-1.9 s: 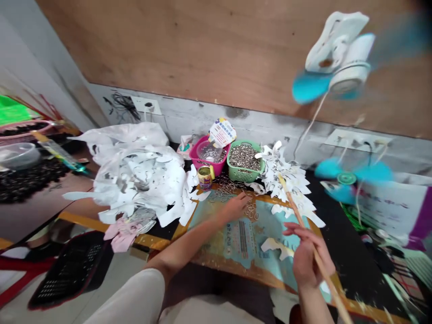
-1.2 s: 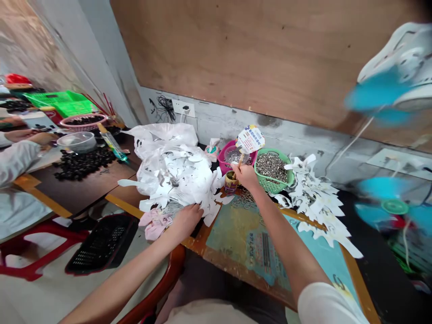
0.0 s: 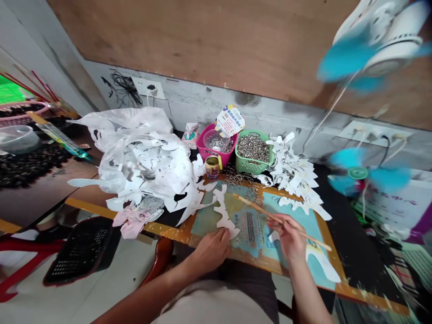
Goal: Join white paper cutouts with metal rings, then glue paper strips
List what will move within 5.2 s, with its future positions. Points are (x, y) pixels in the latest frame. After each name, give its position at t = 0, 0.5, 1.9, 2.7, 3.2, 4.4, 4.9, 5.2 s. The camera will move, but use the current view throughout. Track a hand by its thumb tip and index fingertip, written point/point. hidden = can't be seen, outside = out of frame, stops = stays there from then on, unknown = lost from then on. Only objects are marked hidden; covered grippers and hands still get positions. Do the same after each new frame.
long wooden glue brush: (282, 222) (272, 227) (250, 231) (244, 250) (247, 252) (242, 253) (246, 265) (247, 268)
white notched paper cutout: (223, 212) (227, 224) (227, 221) stops
left hand: (225, 242)/(230, 242) (223, 213)/(226, 202) (223, 220)/(221, 201) (223, 243)/(225, 224) (224, 244)/(225, 224) (225, 234)/(224, 212) (226, 240)/(224, 211) (227, 243)/(224, 211)
right hand: (283, 221)/(276, 217) (268, 218)/(264, 217) (242, 222)/(238, 222) (242, 245)/(234, 241) (241, 255)/(238, 236) (240, 253)/(234, 244) (243, 272)/(234, 263) (240, 277)/(239, 252)

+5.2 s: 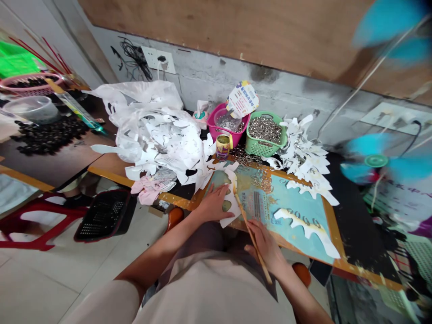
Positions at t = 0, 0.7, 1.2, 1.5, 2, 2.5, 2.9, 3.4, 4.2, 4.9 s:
long wooden glue brush: (252, 236) (326, 230) (273, 181) (272, 183) (269, 184) (270, 186) (295, 169) (231, 121) (274, 176) (274, 195)
right hand: (245, 243)/(245, 223) (310, 221)/(304, 218) (268, 178)/(264, 182) (267, 180)/(264, 185) (265, 180)/(263, 186) (266, 183)/(263, 190) (284, 166)/(285, 165) (220, 125)/(229, 130) (272, 173)/(269, 168) (272, 191)/(270, 192)

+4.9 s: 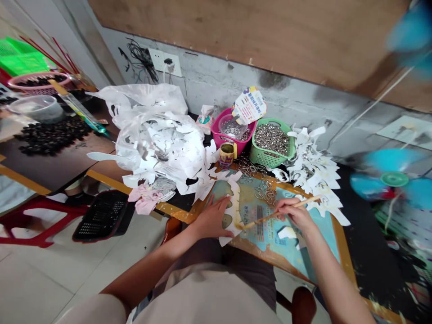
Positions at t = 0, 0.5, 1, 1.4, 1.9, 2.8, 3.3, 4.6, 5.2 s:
long wooden glue brush: (280, 213) (284, 214) (286, 216) (289, 207) (281, 197) (276, 206) (275, 212) (288, 215) (282, 208)
left hand: (233, 238)/(234, 199) (232, 238)/(233, 199) (232, 236)/(234, 200) (232, 237)/(234, 200) (232, 238)/(233, 200) (231, 203)/(235, 192) (232, 197)/(236, 182) stops
right hand: (278, 208)/(276, 210) (282, 213)/(279, 214) (286, 212)/(283, 214) (283, 205)/(279, 207) (278, 195)/(275, 196) (274, 207)/(273, 205) (272, 214)/(269, 211) (280, 209)/(276, 210) (278, 202)/(275, 204)

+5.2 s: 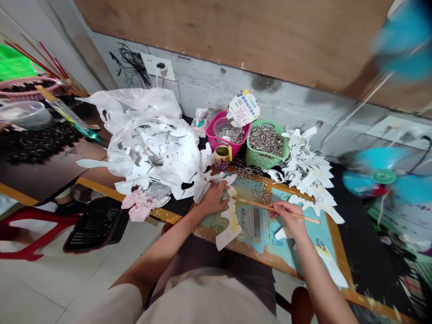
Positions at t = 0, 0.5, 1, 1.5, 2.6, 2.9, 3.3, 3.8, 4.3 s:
long wooden glue brush: (277, 210) (284, 195) (283, 197) (275, 203) (234, 142) (254, 134) (281, 181) (274, 195) (273, 200)
right hand: (273, 204)/(270, 206) (282, 191)/(281, 188) (289, 189)/(285, 197) (275, 201)/(272, 199) (223, 139)/(232, 147) (248, 123)/(249, 137) (281, 173)/(279, 180) (276, 192)/(273, 195) (275, 195)/(272, 198)

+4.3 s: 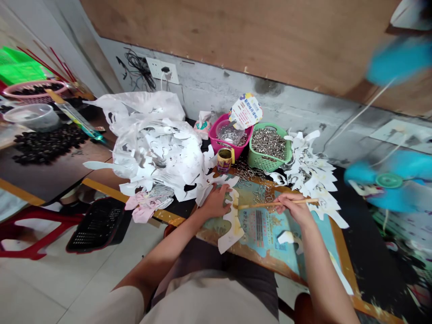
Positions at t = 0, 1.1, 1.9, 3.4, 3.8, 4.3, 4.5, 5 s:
long wooden glue brush: (277, 203) (281, 197) (276, 207) (284, 221) (279, 220) (275, 222) (274, 223) (273, 225)
left hand: (229, 205)/(233, 189) (229, 205)/(233, 189) (229, 205)/(233, 189) (236, 189)/(235, 186) (230, 192)/(234, 186) (232, 194)/(230, 191) (229, 194)/(227, 192) (229, 199)/(227, 195)
right hand: (279, 198)/(276, 202) (283, 193)/(280, 196) (281, 199)/(279, 203) (291, 225)/(290, 222) (290, 225)/(288, 222) (282, 228)/(283, 225) (279, 229)/(280, 226) (277, 230)/(279, 228)

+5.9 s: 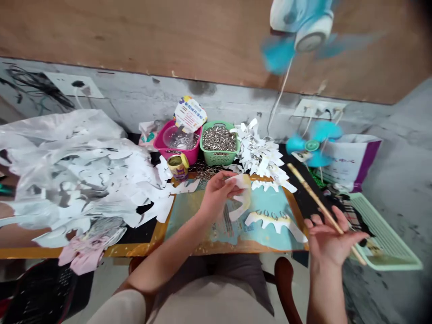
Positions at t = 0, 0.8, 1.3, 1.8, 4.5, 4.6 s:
long wooden glue brush: (325, 212) (328, 231) (323, 226) (316, 216) (376, 273) (379, 274)
white notched paper cutout: (244, 192) (272, 198) stops
left hand: (239, 178)/(235, 178) (248, 210)/(246, 198) (237, 196)/(239, 193) (246, 197)/(243, 193) (247, 187)/(246, 182) (238, 189)/(237, 185)
right hand: (372, 232)/(334, 208) (305, 234)/(312, 233) (312, 230)/(310, 231) (309, 221)/(305, 217) (343, 246)/(356, 256) (344, 249)/(358, 261)

